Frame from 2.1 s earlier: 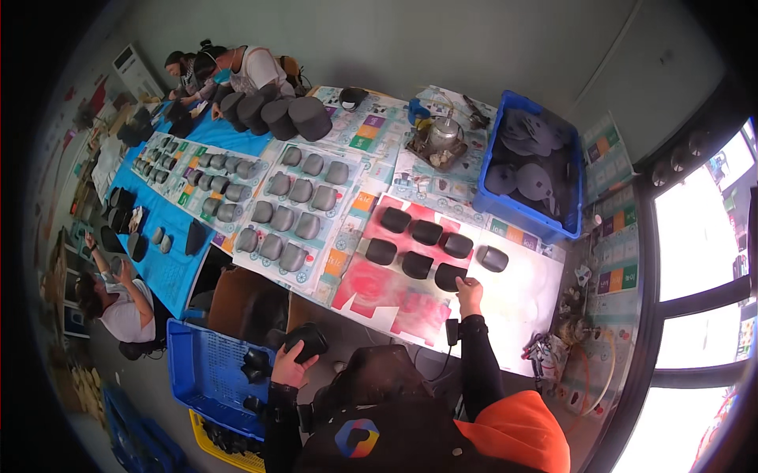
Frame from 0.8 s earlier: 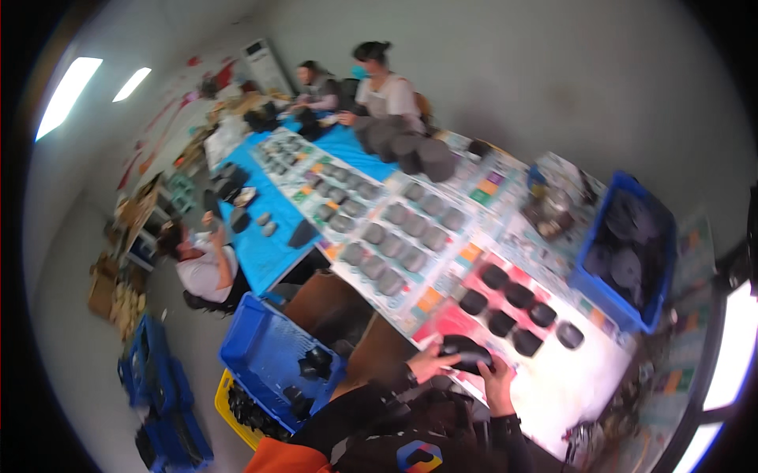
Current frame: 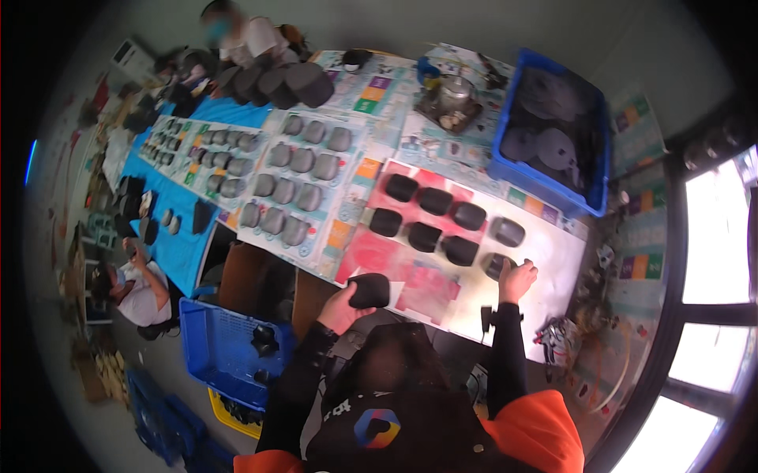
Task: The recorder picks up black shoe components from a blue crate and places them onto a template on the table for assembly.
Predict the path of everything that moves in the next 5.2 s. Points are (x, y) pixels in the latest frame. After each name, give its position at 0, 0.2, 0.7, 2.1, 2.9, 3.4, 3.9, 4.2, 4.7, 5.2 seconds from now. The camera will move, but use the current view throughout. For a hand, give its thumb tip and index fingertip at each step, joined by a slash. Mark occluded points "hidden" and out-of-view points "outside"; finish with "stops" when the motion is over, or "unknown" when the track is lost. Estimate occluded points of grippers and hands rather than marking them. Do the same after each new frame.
black curved shoe toe cap: hidden (393, 285) (412, 277) (398, 283) stops
black curved shoe toe cap: (368, 290) (368, 282) (374, 259) (358, 269) stops
black curved shoe toe cap: hidden hidden hidden (262, 344) (260, 369) (271, 365) (265, 362) (253, 364) (271, 366) (276, 352)
black curved shoe toe cap: hidden hidden hidden hidden hidden (305, 328) (291, 316) (296, 321) (307, 329) (293, 305)
left hand: (351, 283)/(368, 281) (366, 280)/(374, 277) (371, 261)/(365, 258) (279, 328)/(279, 333) (264, 351)/(266, 336) (281, 341)/(294, 334) (269, 341)/(279, 328) (268, 345)/(280, 332) (286, 342)/(297, 334) (290, 341)/(289, 328)
right hand: (509, 258)/(518, 263) (396, 293)/(405, 291) (416, 279)/(422, 281) (384, 353)/(388, 351) (291, 341)/(294, 332) (302, 337)/(308, 321) (302, 325)/(304, 328) (307, 427)/(312, 413) (309, 332)/(317, 324) (286, 350)/(282, 347)

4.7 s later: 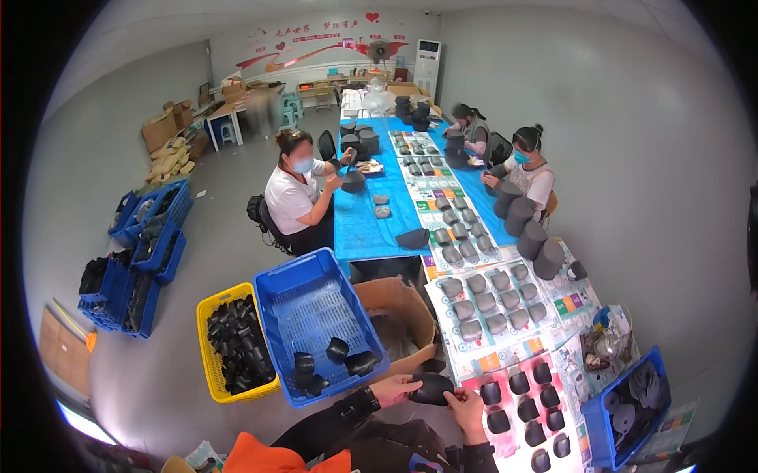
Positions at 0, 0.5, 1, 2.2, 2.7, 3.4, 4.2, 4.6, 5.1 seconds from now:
black curved shoe toe cap: (425, 388) (413, 381) (438, 383) (492, 446) (506, 446) stops
black curved shoe toe cap: (443, 390) (434, 367) (442, 390) outside (513, 468) (515, 471) stops
left hand: (420, 382)/(427, 386) (402, 381)/(408, 373) (427, 376)/(433, 375) (475, 434)/(472, 429) (477, 421)/(473, 415) (343, 456)/(334, 456) (346, 469)/(340, 466) (337, 469)/(333, 469) outside
right hand: (445, 394)/(451, 394) (475, 393)/(482, 390) (458, 392)/(463, 391) outside (526, 458)/(530, 458) (405, 472)/(407, 464) (410, 453)/(415, 455) outside outside

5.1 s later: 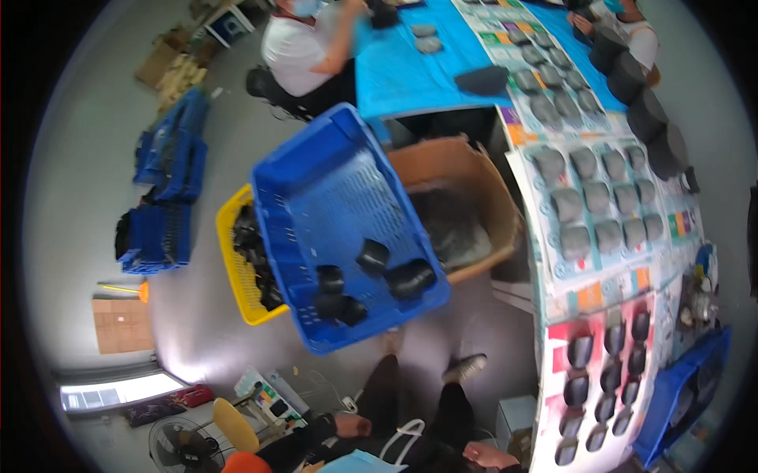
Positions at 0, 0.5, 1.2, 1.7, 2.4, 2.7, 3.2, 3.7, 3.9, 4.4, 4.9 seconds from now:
black cable with plug: hidden hidden hidden hidden (438, 421) (432, 415) (429, 417) (461, 413) (469, 423) (421, 471) outside
left hand: (366, 434)/(367, 434) (334, 372)/(342, 356) (347, 338)/(349, 318) (337, 341)/(337, 330) (344, 376)/(348, 363) (333, 383)/(337, 372) (336, 396)/(338, 384) (395, 423)/(403, 418) (401, 462)/(410, 463) outside outside
right hand: (461, 451)/(464, 451) (476, 409)/(485, 397) (459, 409)/(484, 393) (454, 401)/(476, 392) (444, 430)/(444, 428) (432, 420)/(432, 418) (426, 421)/(426, 420) (464, 420)/(465, 414) (468, 428)/(470, 424) (426, 472)/(423, 467) outside

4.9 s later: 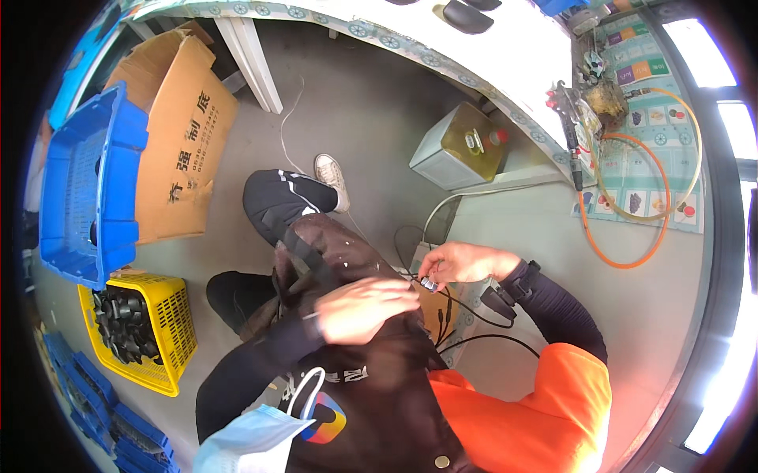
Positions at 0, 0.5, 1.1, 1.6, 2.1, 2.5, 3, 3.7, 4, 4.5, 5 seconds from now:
black cable with plug: (428, 283) (417, 253) (390, 300) (381, 307) (379, 309) (381, 311) (381, 311) (380, 304) hidden hidden hidden
left hand: (384, 313)/(411, 306) (350, 329)/(363, 317) (370, 329)/(354, 325) (365, 326)/(354, 317) (376, 328)/(364, 318) (375, 325)/(368, 313) (371, 327)/(368, 318) (366, 323)/(365, 315) (365, 318)/(365, 313) (377, 313)/(375, 311) (69, 306)/(75, 332)
right hand: (433, 279)/(422, 280) (425, 258)/(415, 253) (398, 302)/(391, 290) (385, 305)/(380, 299) (387, 305)/(382, 299) (384, 308)/(378, 307) (382, 310)/(377, 306) (386, 309)/(382, 301) (388, 311)/(391, 303) (389, 316)/(384, 308) (237, 143)/(247, 138)

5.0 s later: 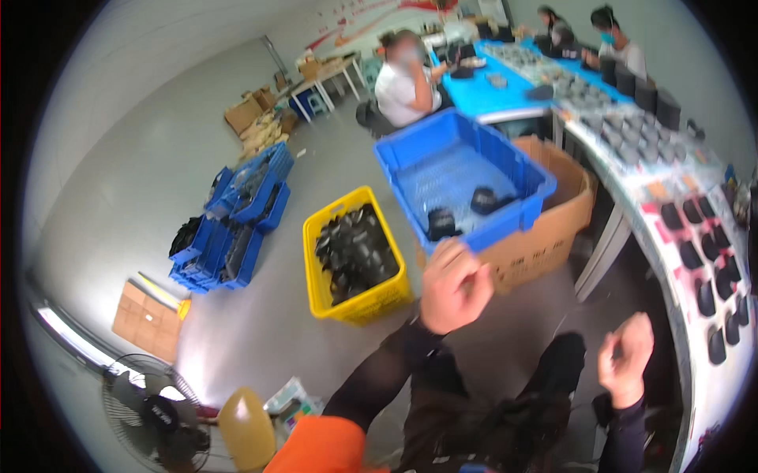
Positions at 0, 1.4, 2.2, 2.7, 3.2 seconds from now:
left hand: (479, 266)/(469, 279) (463, 232)/(454, 241) stops
right hand: (610, 342)/(616, 347) (572, 362)/(579, 357) (572, 363)/(593, 352) stops

